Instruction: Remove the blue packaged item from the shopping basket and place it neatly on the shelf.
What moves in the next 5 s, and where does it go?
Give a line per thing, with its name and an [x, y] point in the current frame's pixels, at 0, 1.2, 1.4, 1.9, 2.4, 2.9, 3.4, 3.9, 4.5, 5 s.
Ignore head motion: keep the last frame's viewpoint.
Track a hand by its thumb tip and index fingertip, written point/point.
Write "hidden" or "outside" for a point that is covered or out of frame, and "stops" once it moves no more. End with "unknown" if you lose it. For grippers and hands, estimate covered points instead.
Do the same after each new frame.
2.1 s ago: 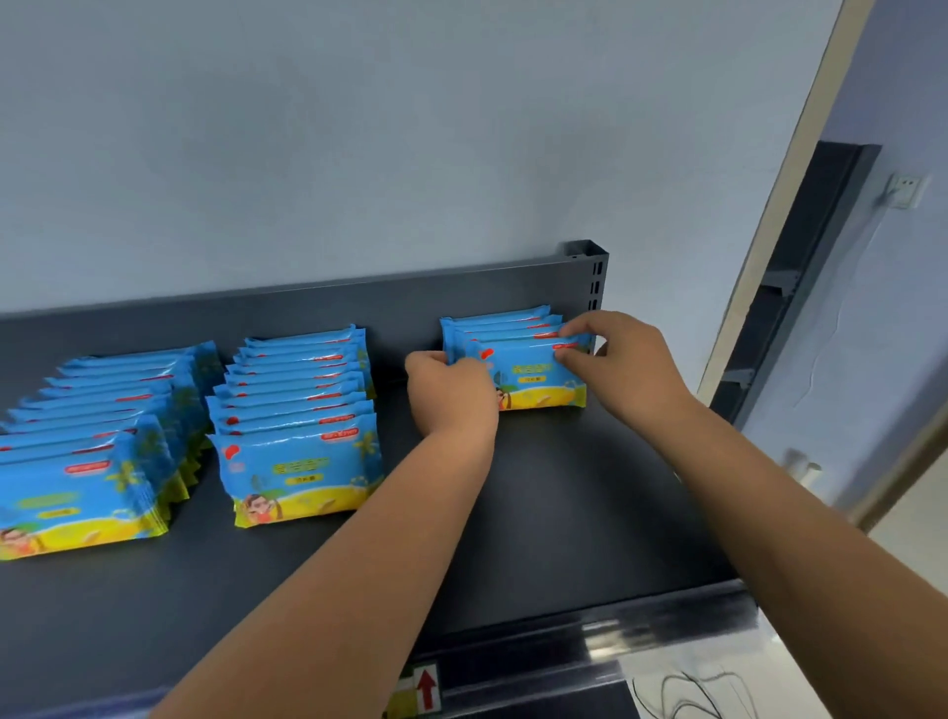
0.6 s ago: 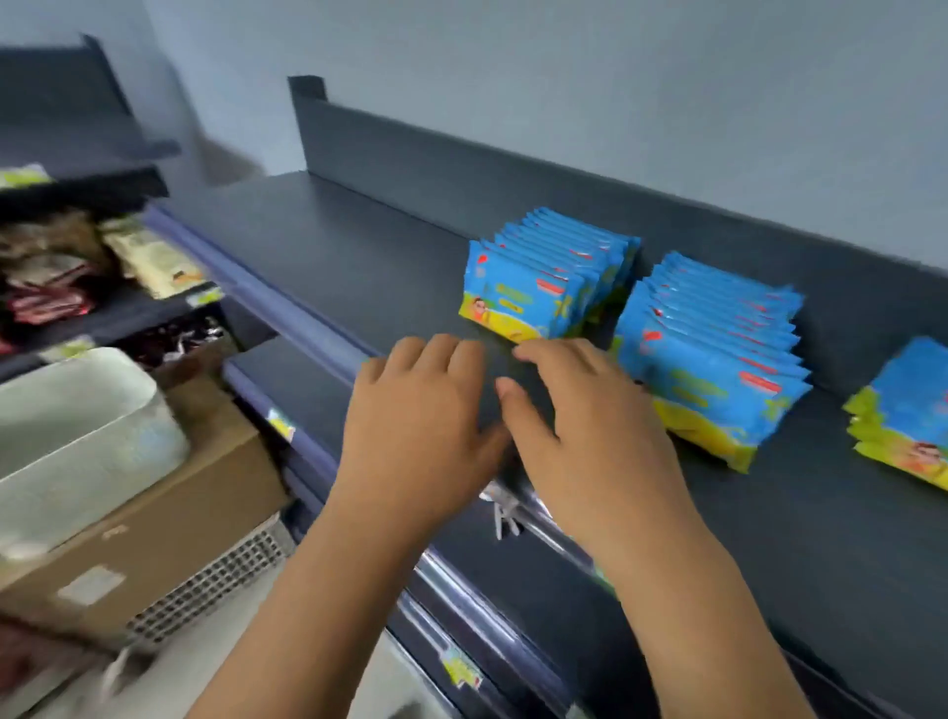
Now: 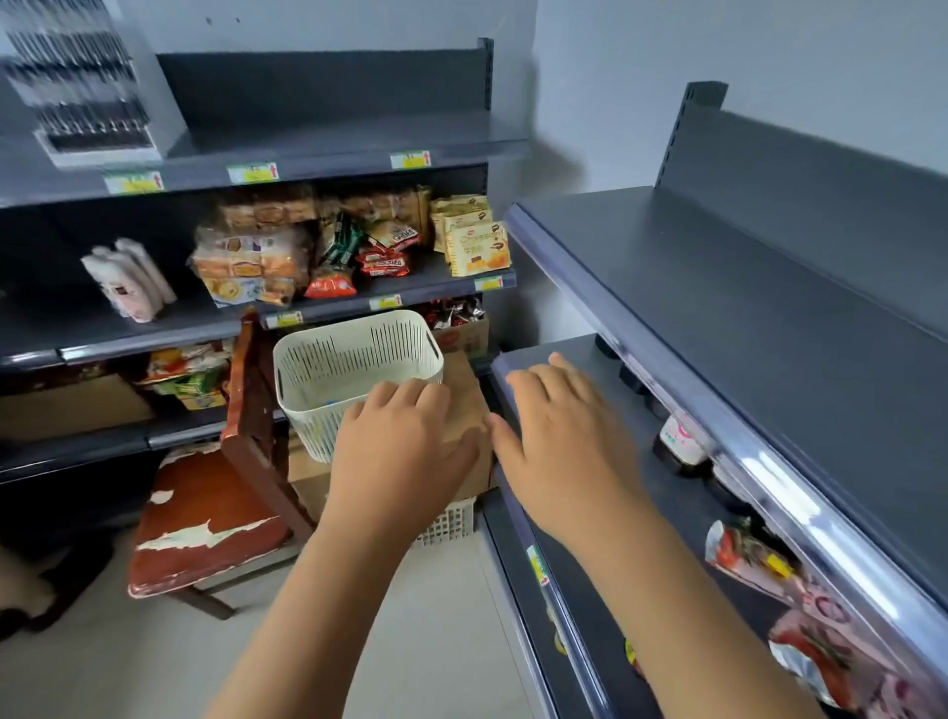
blue and yellow wipes pack: hidden [364, 402] [364, 402] [362, 413] [352, 344] [365, 289] [484, 347] [923, 684] hidden hidden
blue and yellow wipes pack: hidden [403, 400] [403, 400] [392, 401] [382, 303] [412, 259] [544, 310] outside hidden hidden
left hand: [474, 428]/[440, 419] [340, 363]/[332, 366] [355, 388]/[350, 384] [366, 406]/[355, 396] [347, 343]/[340, 340] [358, 284]/[355, 281] [480, 328]/[478, 321] [873, 585]/[871, 568] unknown
right hand: [493, 412]/[513, 395] [396, 359]/[404, 364] [397, 396]/[415, 389] [397, 408]/[410, 405] [402, 316]/[394, 304] [437, 267]/[438, 253] [592, 327]/[598, 300] outside unknown

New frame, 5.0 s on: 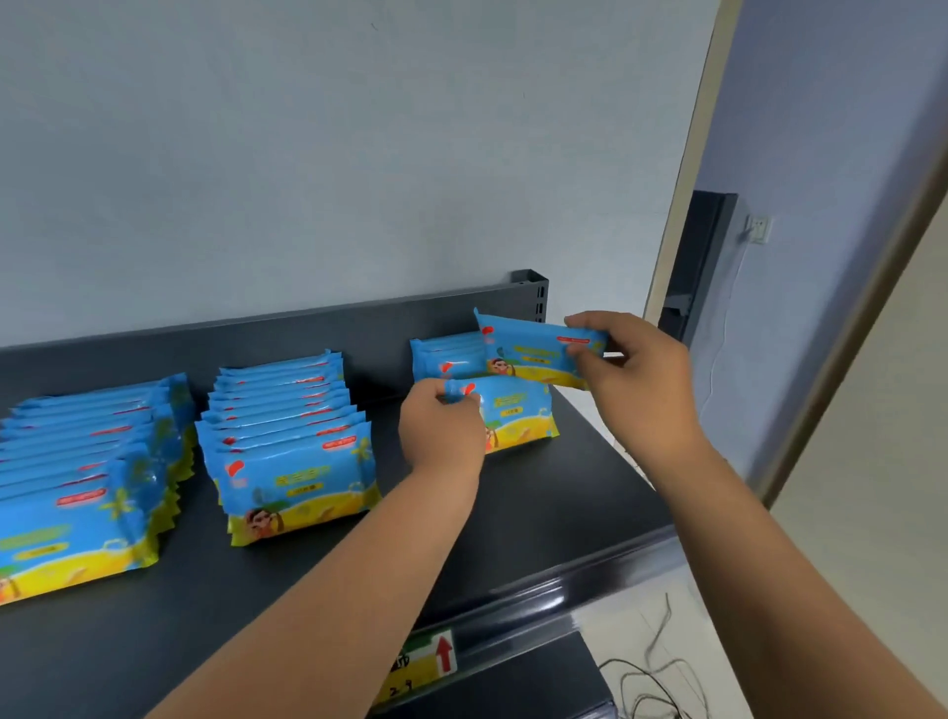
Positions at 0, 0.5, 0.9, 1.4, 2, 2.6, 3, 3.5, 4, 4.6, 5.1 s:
blue and yellow wipes pack: [507, 414] [494, 398] [479, 362] hidden hidden hidden hidden hidden hidden hidden hidden
blue and yellow wipes pack: [541, 351] [527, 362] [496, 394] [490, 394] [498, 379] stops
left hand: [467, 392]/[462, 390] [455, 373]/[447, 367] [459, 400]/[444, 372] [450, 391]/[424, 368] [411, 408]/[390, 395] outside unknown
right hand: [579, 345]/[570, 322] [561, 344]/[554, 328] [524, 372]/[521, 359] [518, 370]/[517, 333] [432, 372]/[412, 371] outside unknown

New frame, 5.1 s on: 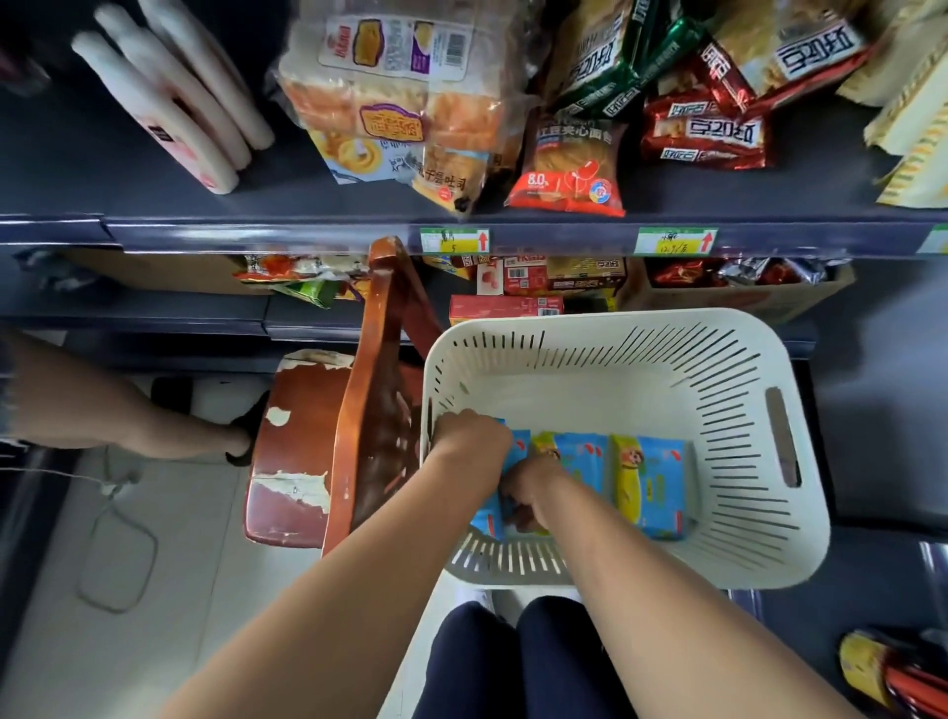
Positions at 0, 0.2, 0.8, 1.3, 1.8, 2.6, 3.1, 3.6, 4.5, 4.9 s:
blue and yellow wipes pack: [496, 477] [521, 443] [844, 588] hidden hidden hidden hidden hidden hidden hidden
blue and yellow wipes pack: hidden [550, 492] outside hidden hidden hidden hidden hidden hidden hidden
left hand: [476, 453]/[486, 435] [489, 446]/[500, 435] [746, 517]/[747, 495] unknown
right hand: [501, 491]/[504, 497] [547, 468]/[548, 476] outside unknown

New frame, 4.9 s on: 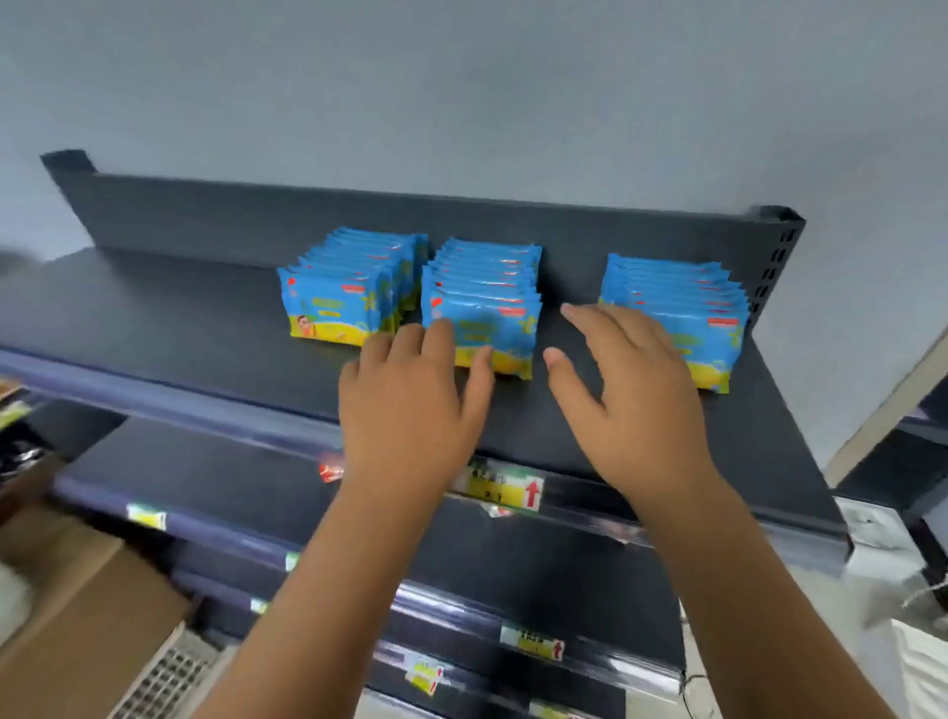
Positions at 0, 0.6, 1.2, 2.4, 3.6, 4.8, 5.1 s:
blue and yellow wipes pack: hidden hidden hidden outside outside [307, 415] [446, 350]
blue and yellow wipes pack: hidden hidden hidden outside outside [516, 434] [652, 397]
left hand: [474, 353]/[436, 344] outside outside outside outside [284, 430]/[288, 415] [433, 372]/[413, 353]
right hand: [558, 349]/[569, 312] outside outside outside outside [498, 448]/[527, 419] [649, 410]/[673, 379]

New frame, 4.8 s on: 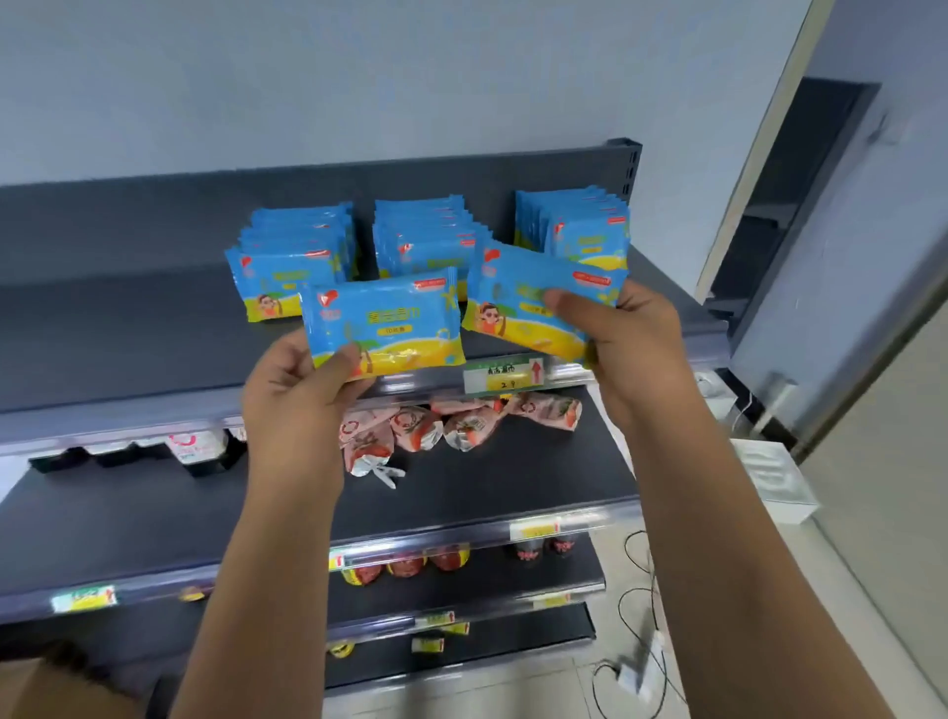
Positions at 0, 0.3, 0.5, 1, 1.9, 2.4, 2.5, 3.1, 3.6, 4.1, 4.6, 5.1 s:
blue and yellow wipes pack: [384, 325] [478, 249] [540, 230] [589, 234] [592, 219] [597, 217] [597, 217] hidden hidden hidden hidden hidden
blue and yellow wipes pack: [542, 301] [619, 254] [658, 224] [667, 231] [597, 251] stops
left hand: [353, 352]/[349, 340] [462, 276]/[444, 263] [520, 252]/[508, 233] [573, 250]/[567, 231] [569, 264]/[557, 247] [564, 245]/[538, 222] [569, 235]/[544, 208] [398, 331]/[351, 340] outside outside outside outside
right hand: [545, 303]/[552, 283] [626, 257]/[631, 236] [660, 228]/[665, 212] [672, 228]/[673, 212] [604, 249]/[631, 203] [616, 240]/[640, 195] [621, 235]/[644, 193] [417, 294]/[410, 280] outside outside outside outside

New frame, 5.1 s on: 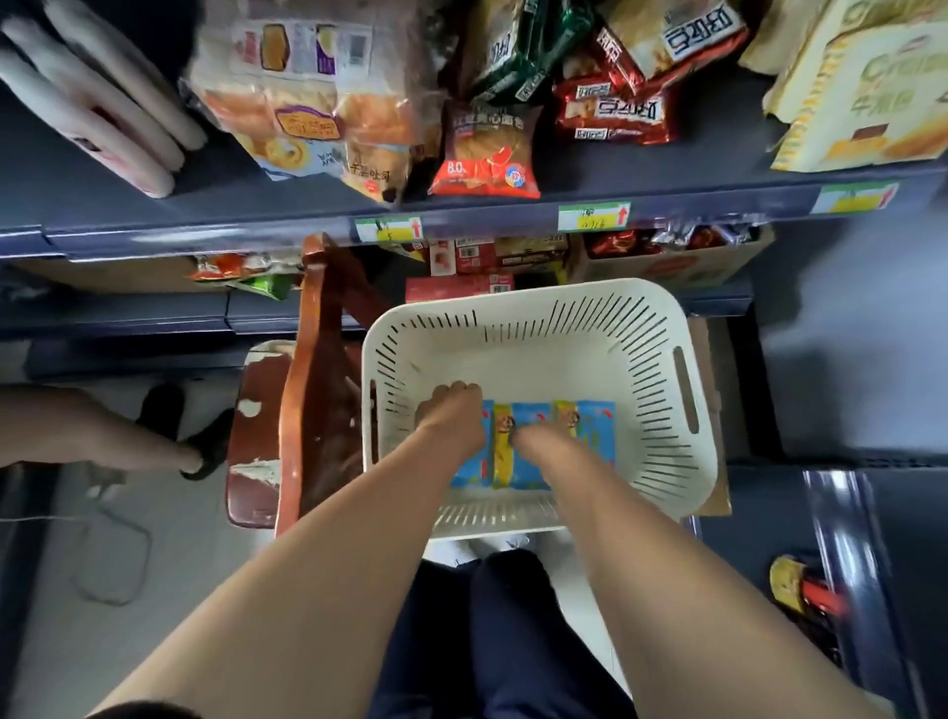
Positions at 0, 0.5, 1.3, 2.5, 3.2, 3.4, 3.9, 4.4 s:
blue and yellow wipes pack: [467, 449] [453, 450] [615, 419] hidden hidden hidden hidden hidden
blue and yellow wipes pack: [520, 443] [500, 435] [905, 546] hidden hidden hidden hidden hidden
left hand: [463, 424]/[468, 403] [460, 443]/[451, 415] [573, 427]/[580, 394] unknown
right hand: [521, 438]/[526, 433] [514, 458]/[521, 461] outside unknown

